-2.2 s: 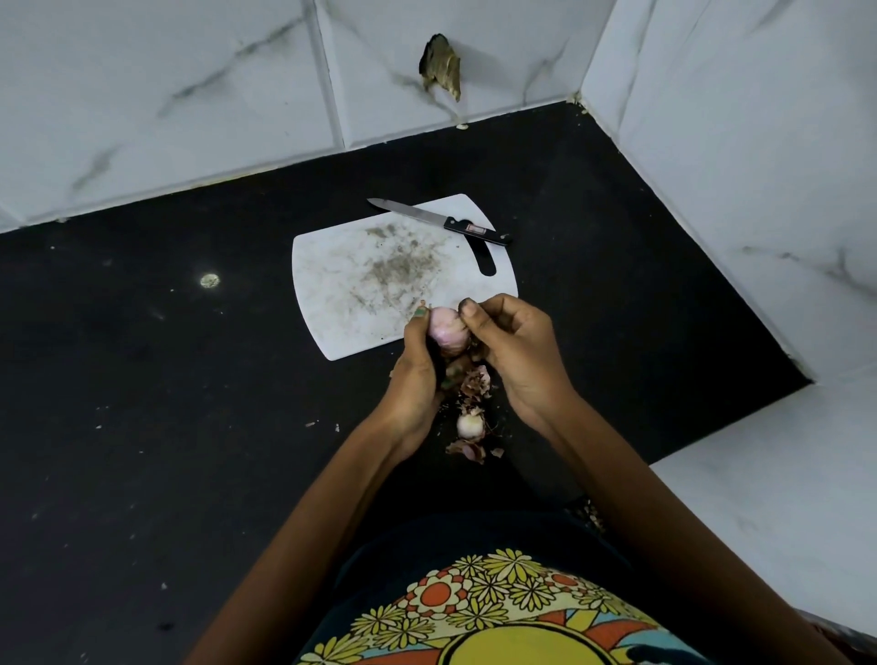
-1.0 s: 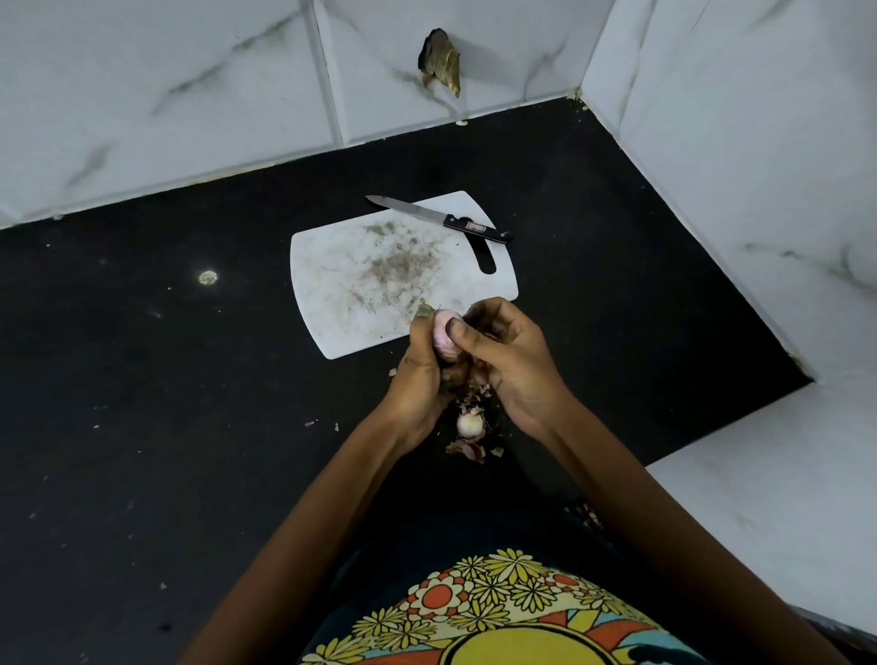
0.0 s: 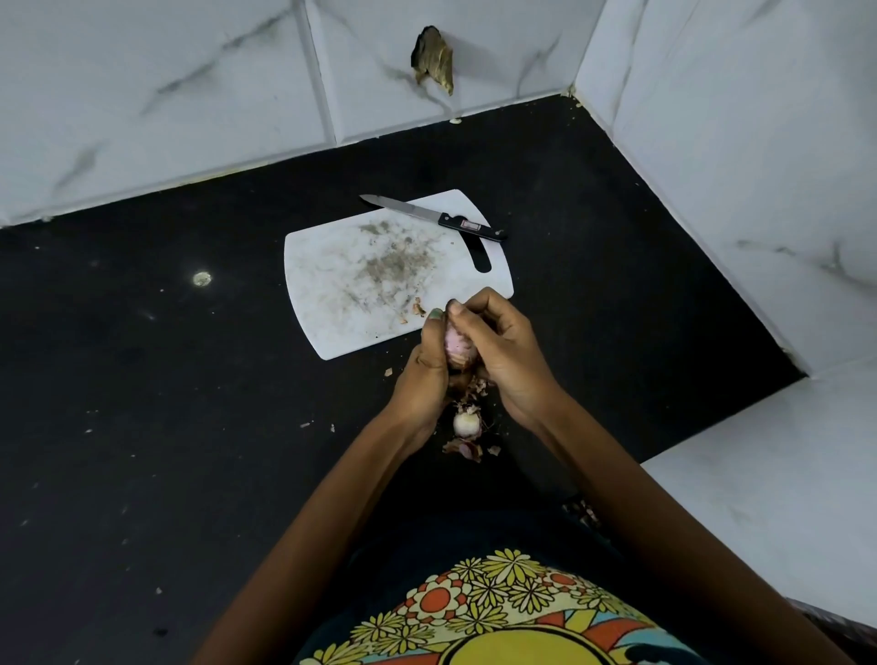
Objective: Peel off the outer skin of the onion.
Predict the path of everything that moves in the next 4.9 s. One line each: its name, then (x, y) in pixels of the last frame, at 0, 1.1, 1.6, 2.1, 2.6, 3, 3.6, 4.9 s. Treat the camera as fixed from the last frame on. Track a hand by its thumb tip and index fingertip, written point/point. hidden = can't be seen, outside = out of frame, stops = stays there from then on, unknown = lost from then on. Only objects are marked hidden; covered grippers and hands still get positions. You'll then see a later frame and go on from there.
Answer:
pink onion: (459, 343) (461, 346) (442, 322) (444, 328) (428, 315) (439, 321) (429, 331) (456, 334)
left hand: (441, 306)/(488, 344) (434, 321)/(481, 340) (459, 296)/(481, 318) (479, 352)/(486, 347) (451, 304)/(462, 316) (426, 299)/(449, 319) (391, 296)/(448, 323) (446, 309)/(468, 313)
right hand: (448, 309)/(458, 326) (468, 300)/(456, 326) (464, 309)/(433, 307) (466, 318)/(438, 319) (447, 311)/(420, 302) (433, 355)/(430, 303) (424, 360)/(428, 301) (448, 367)/(454, 312)

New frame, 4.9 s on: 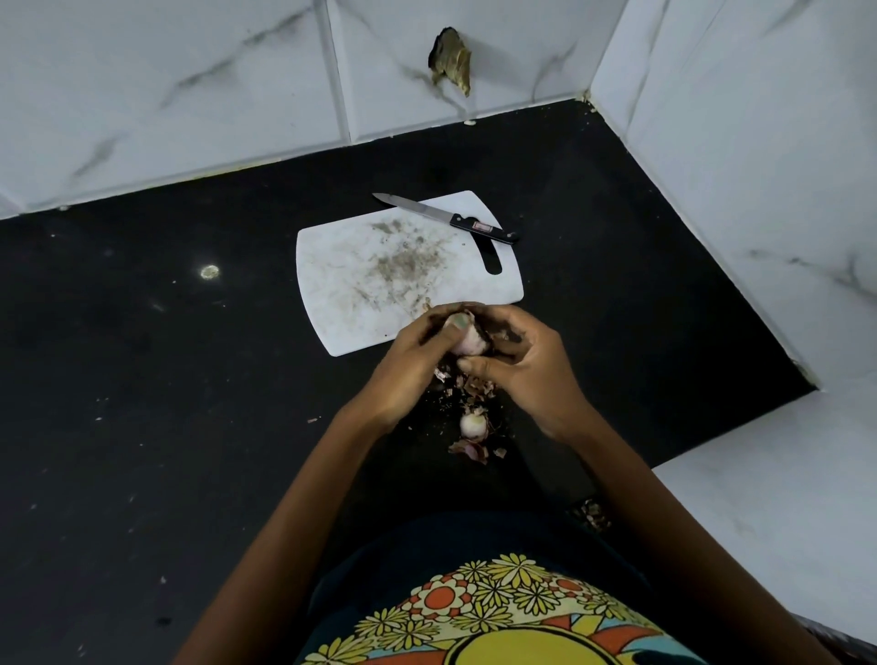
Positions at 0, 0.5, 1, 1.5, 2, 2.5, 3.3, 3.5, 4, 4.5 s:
pink onion: (467, 335) (464, 341) (460, 325) (446, 333) (457, 349) (454, 354) (454, 348) (460, 352) (453, 342) (450, 331)
left hand: (458, 309)/(480, 315) (447, 295)/(476, 312) (428, 297)/(465, 301) (427, 295)/(472, 322) (440, 309)/(456, 363) (442, 312)/(453, 368) (443, 292)/(473, 354) (454, 296)/(473, 364) (427, 308)/(466, 333) (429, 311)/(457, 331)
right hand: (458, 368)/(466, 313) (450, 369)/(460, 322) (454, 355)/(466, 305) (446, 351)/(464, 320) (471, 354)/(469, 336) (469, 358)/(468, 348) (472, 331)/(474, 328) (507, 309)/(505, 317) (493, 322)/(490, 322) (458, 341)/(468, 327)

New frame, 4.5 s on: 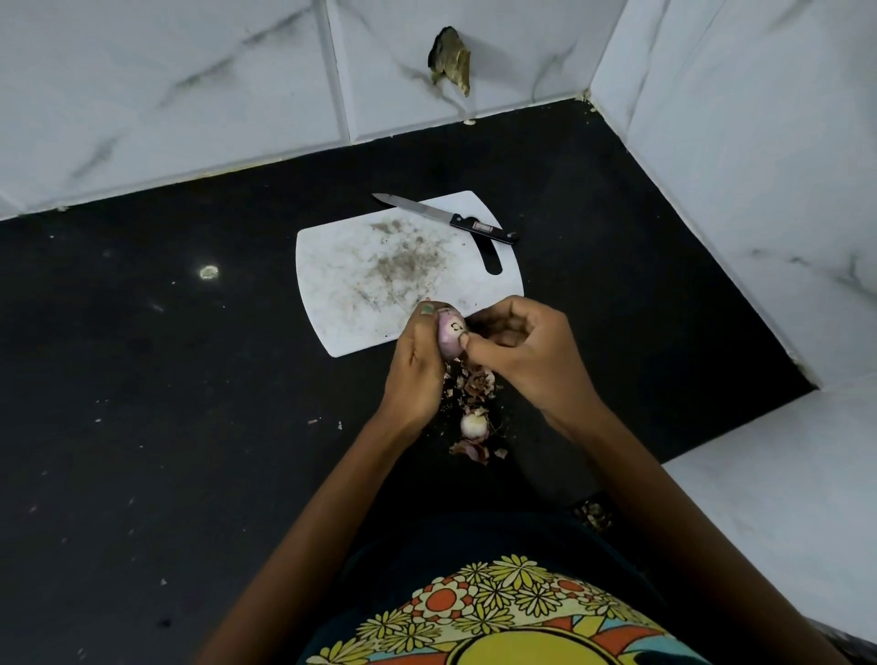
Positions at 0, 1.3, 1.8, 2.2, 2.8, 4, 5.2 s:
pink onion: (451, 332) (444, 330) (466, 335) (451, 325) (471, 317) (448, 320) (442, 323)
left hand: (430, 311)/(458, 331) (424, 314)/(467, 322) (477, 327)/(473, 290) (457, 297)/(477, 308) (489, 332)/(484, 293) (423, 272)/(480, 300) (420, 295)/(476, 308)
right hand: (459, 342)/(469, 328) (452, 358)/(457, 302) (459, 361)/(466, 310) (447, 349)/(456, 302) (463, 351)/(473, 300) (435, 345)/(453, 277) (459, 338)/(451, 325)

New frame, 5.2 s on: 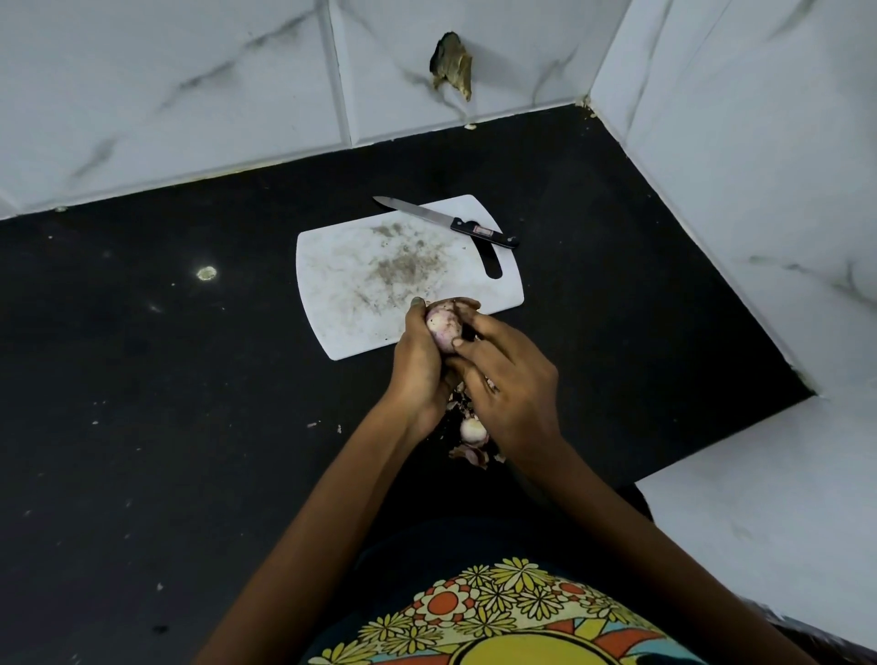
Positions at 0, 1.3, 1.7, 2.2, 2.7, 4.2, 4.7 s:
pink onion: (443, 328) (435, 330) (440, 332) (447, 339) (446, 336) (463, 357) (445, 347)
left hand: (421, 300)/(477, 312) (412, 286)/(457, 306) (412, 291)/(458, 307) (403, 290)/(461, 315) (400, 288)/(455, 313) (425, 309)/(458, 331) (401, 310)/(447, 327)
right hand: (460, 342)/(452, 329) (482, 338)/(485, 334) (503, 321)/(501, 355) (452, 355)/(445, 309) (482, 327)/(478, 319) (460, 336)/(467, 341) (444, 361)/(448, 333)

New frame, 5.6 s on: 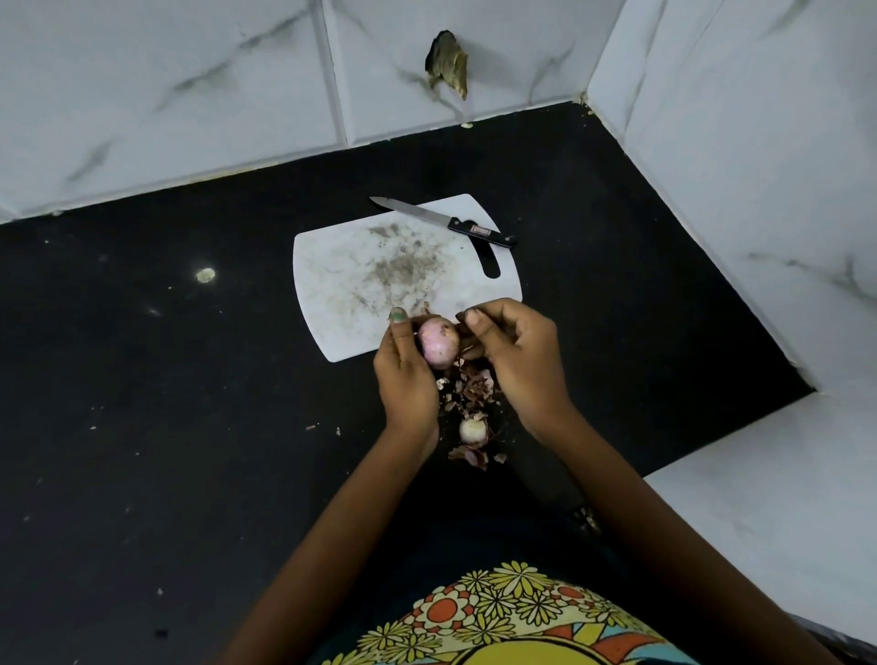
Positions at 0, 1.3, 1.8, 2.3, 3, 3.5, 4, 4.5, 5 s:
left hand: (397, 308)/(443, 321) (401, 309)/(453, 325) (399, 314)/(452, 330) (399, 307)/(447, 334) (406, 310)/(456, 336) (408, 305)/(452, 329) (413, 305)/(460, 330) (400, 308)/(449, 327) (404, 310)/(461, 332)
right hand: (471, 314)/(462, 319) (456, 339)/(456, 335) (444, 354)/(448, 344) (461, 333)/(462, 325) (493, 324)/(484, 347) (475, 328)/(474, 342) (451, 349)/(456, 341) (449, 351)/(454, 344) (464, 338)/(463, 321)

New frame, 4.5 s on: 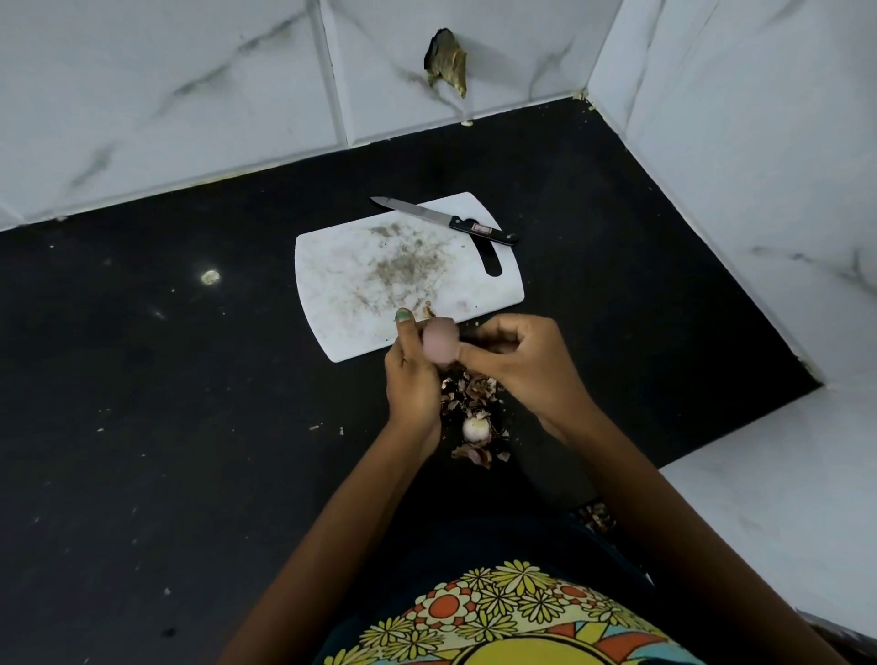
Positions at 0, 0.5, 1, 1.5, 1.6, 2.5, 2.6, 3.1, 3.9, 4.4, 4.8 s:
left hand: (401, 308)/(450, 326) (405, 310)/(462, 331) (392, 305)/(452, 326) (393, 308)/(452, 332) (393, 307)/(454, 331) (395, 315)/(453, 336) (395, 313)/(455, 335) (391, 315)/(446, 334) (421, 311)/(450, 316) (436, 314)/(458, 306) (438, 320)/(461, 298)
right hand: (450, 350)/(455, 343) (465, 337)/(464, 320) (459, 359)/(463, 347) (458, 352)/(452, 350) (457, 355)/(446, 332) (460, 358)/(450, 355) (459, 363)/(442, 332) (460, 360)/(444, 345) (479, 347)/(483, 341) (471, 342)/(478, 332) (450, 360)/(461, 346)

